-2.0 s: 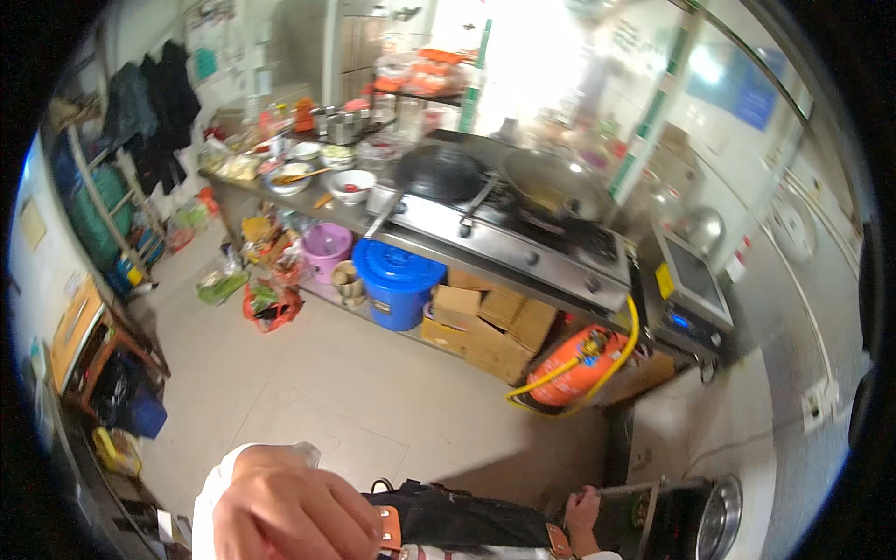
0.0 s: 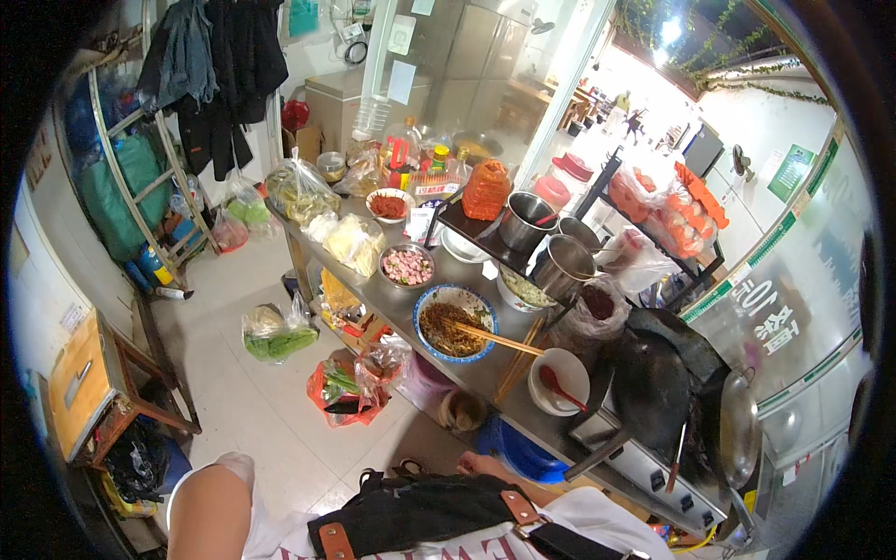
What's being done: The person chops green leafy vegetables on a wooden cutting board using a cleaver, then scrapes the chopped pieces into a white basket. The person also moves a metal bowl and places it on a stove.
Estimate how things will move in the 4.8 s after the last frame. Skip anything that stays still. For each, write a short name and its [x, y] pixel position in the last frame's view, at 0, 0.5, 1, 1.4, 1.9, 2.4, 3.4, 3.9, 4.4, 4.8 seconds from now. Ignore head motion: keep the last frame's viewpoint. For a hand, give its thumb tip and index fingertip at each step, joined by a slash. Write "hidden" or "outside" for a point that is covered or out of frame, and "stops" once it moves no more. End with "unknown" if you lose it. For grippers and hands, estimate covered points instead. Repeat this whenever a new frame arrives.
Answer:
pair of wooden chopsticks: [493, 337] [493, 337] [493, 337] [493, 337] [493, 337] [492, 317] [506, 316] [501, 304] [518, 289] [513, 303]
right hand: [457, 470]/[460, 462] [461, 447]/[462, 442] [453, 432]/[450, 428] [458, 396]/[457, 400] [455, 354]/[441, 366] [485, 318]/[485, 315] [494, 318]/[494, 317] [496, 297]/[498, 299] [509, 285]/[513, 291] [502, 295]/[505, 303]

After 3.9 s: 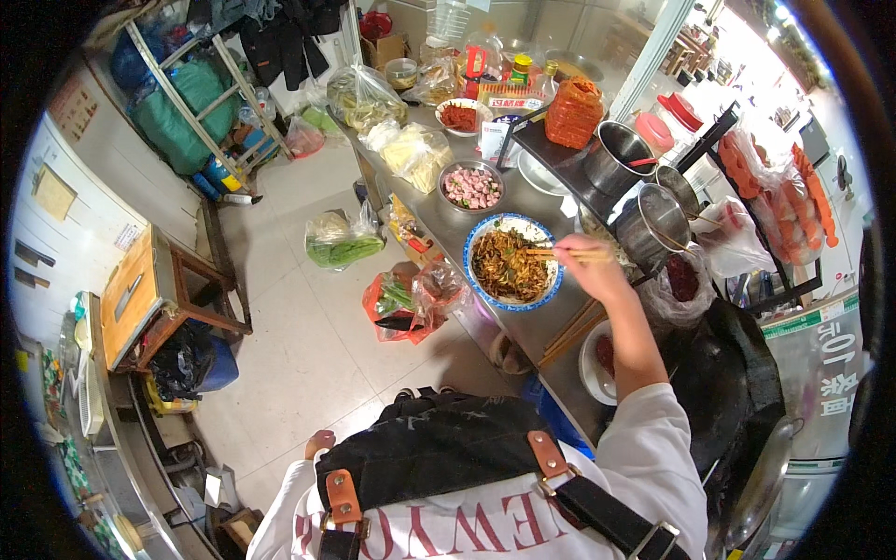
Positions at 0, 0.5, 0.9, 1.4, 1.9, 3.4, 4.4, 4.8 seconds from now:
pair of wooden chopsticks: [567, 253] [590, 240] [582, 254] [589, 243] [565, 260] [574, 221] [581, 230] [583, 230]
right hand: [562, 244]/[564, 246] [579, 232]/[584, 240] [570, 242]/[573, 252] [581, 236]/[583, 240] [561, 256]/[564, 254] [563, 214]/[568, 219] [569, 220]/[574, 226] [571, 225]/[577, 231]

